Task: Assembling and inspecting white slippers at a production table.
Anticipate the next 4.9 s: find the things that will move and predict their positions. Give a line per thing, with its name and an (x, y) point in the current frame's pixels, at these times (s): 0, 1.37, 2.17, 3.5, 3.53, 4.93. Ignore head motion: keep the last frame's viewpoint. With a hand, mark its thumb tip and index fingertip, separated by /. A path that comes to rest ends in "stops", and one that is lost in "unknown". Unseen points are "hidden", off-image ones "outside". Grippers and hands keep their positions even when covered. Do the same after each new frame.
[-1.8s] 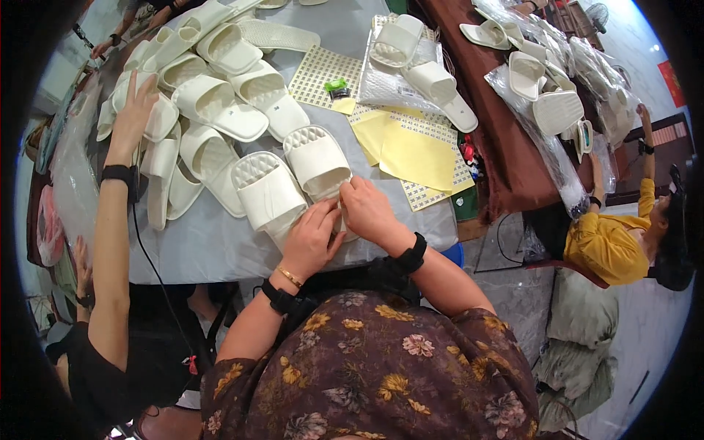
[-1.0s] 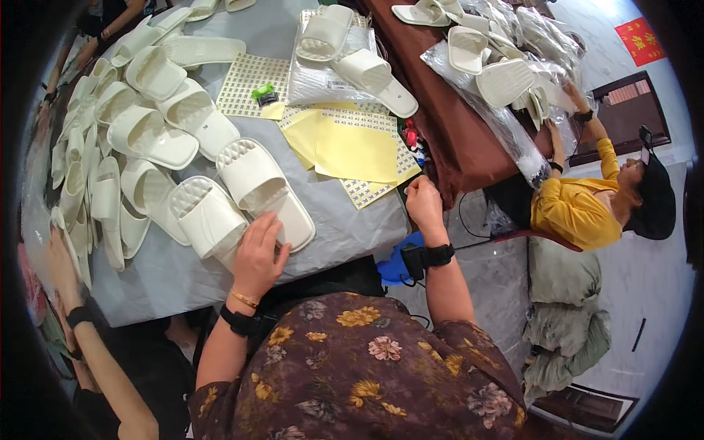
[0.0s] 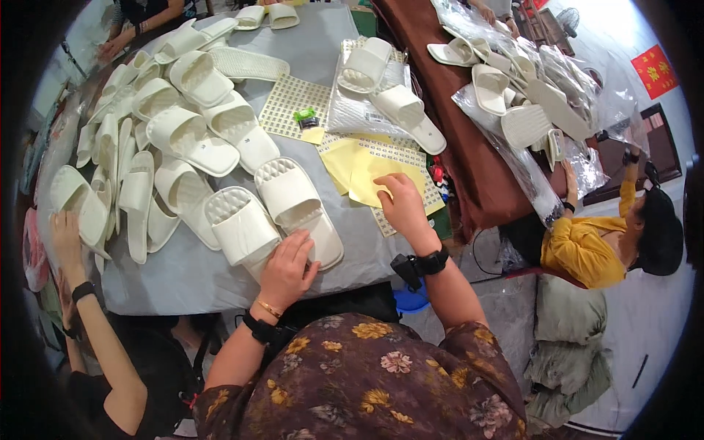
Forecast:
white slipper: (246, 235) (246, 235) (246, 235) (246, 235) (246, 235) (217, 236)
white slipper: (297, 210) (297, 210) (297, 210) (297, 210) (297, 210) (275, 224)
left hand: (315, 263)/(310, 242) (319, 261)/(314, 240) (318, 263)/(313, 242) (320, 260)/(310, 234) (319, 260)/(311, 234) (280, 265)/(250, 241)
right hand: (382, 192)/(379, 182) (335, 147)/(334, 144) (337, 151)/(335, 148) (319, 224)/(317, 222) (318, 222)/(317, 220) (342, 216)/(340, 208)

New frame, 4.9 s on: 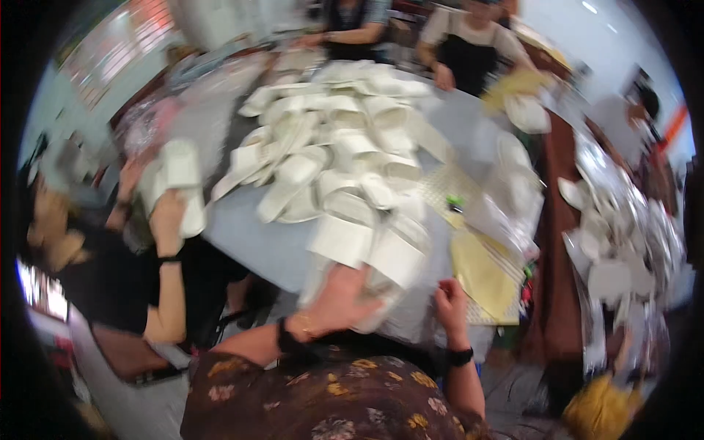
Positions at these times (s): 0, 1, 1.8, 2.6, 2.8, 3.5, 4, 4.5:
white slipper: hidden hidden (679, 188) (400, 273) (383, 263) (370, 267) (376, 270) (366, 268)
white slipper: hidden (607, 268) (684, 261) (466, 209) (466, 197) (429, 280) (434, 274) (429, 278)
left hand: (377, 295)/(366, 265) (294, 221)/(290, 203) (376, 275)/(382, 241) (346, 268)/(355, 258) (342, 274)/(346, 257) (349, 307)/(356, 290) (360, 292)/(352, 265) (350, 291)/(344, 268)
right hand: (434, 290)/(437, 283) (579, 273)/(600, 269) (672, 317)/(674, 307) (526, 257)/(516, 237) (532, 251)/(516, 229) (406, 294)/(447, 262) (415, 303)/(442, 268) (437, 297)/(444, 281)

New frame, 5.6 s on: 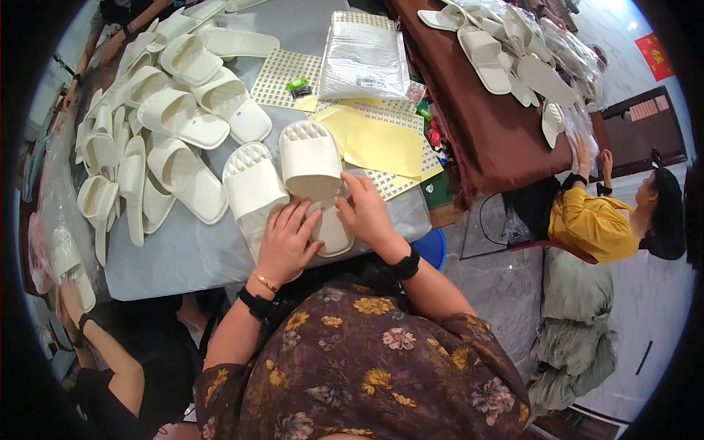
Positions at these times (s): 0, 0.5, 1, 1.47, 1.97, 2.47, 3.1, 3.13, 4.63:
left hand: (318, 243)/(317, 213) (321, 245)/(319, 213) (322, 243)/(314, 212) (321, 243)/(315, 213) (318, 243)/(314, 214) (319, 243)/(313, 211) (312, 243)/(304, 214) (313, 242)/(306, 212) (333, 230)/(325, 202)
right hand: (342, 203)/(346, 175) (372, 181)/(369, 172) (327, 211)/(328, 207) (327, 207)/(330, 205) (346, 207)/(348, 203) (435, 188)/(435, 190) (493, 161)/(482, 150) (527, 145)/(513, 134) unknown

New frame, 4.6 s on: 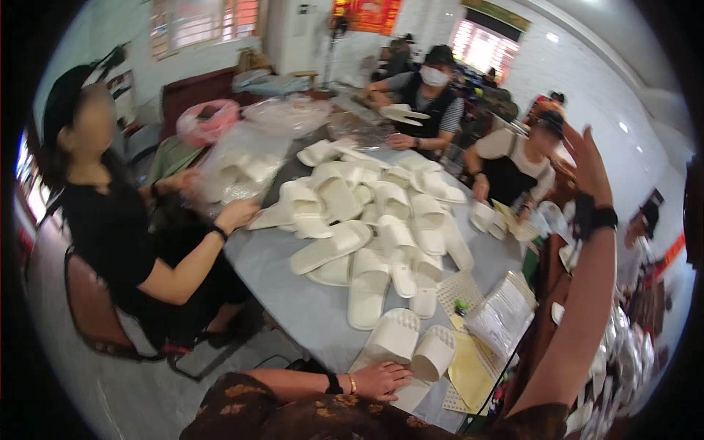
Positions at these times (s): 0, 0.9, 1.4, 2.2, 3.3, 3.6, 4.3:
right hand: (586, 128)/(562, 126) outside/(232, 418) (456, 366)/(457, 361) (457, 331)/(459, 326) (456, 318)/(456, 313) stops

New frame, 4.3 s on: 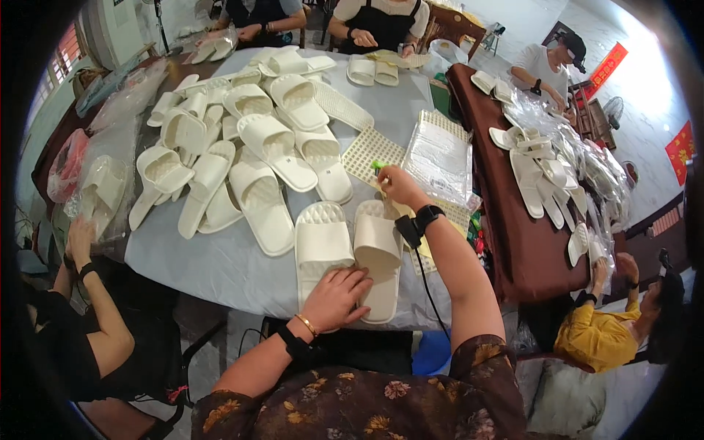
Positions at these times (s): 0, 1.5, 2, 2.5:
right hand: (383, 185)/(379, 180) (378, 276)/(383, 272) (390, 263)/(395, 260) (406, 272)/(407, 269)

